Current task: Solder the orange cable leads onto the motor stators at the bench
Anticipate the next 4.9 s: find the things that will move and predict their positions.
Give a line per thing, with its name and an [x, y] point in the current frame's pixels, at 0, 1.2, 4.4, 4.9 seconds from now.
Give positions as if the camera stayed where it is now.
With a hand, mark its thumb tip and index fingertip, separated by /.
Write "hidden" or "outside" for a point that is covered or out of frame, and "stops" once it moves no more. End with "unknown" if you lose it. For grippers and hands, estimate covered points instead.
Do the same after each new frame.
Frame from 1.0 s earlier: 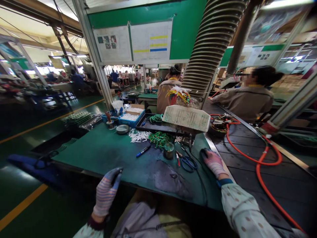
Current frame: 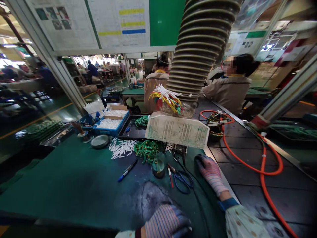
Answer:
left hand: [190, 237]/[190, 228] [185, 224]/[189, 220] [189, 229]/[190, 225] [186, 224]/[189, 222]

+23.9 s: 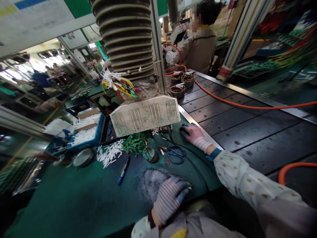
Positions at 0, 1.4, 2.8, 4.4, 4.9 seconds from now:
motor stator with orange cable: [188, 80] [188, 80] [188, 80] [202, 84] [245, 133]
left hand: [189, 191]/[191, 187] [189, 191]/[191, 187] [184, 187]/[189, 184] [178, 180]/[181, 176] [181, 179]/[184, 176]
right hand: [183, 133]/[181, 130] [183, 133]/[181, 130] [183, 102]/[183, 97] [206, 100]/[207, 97] [242, 123]/[244, 123]

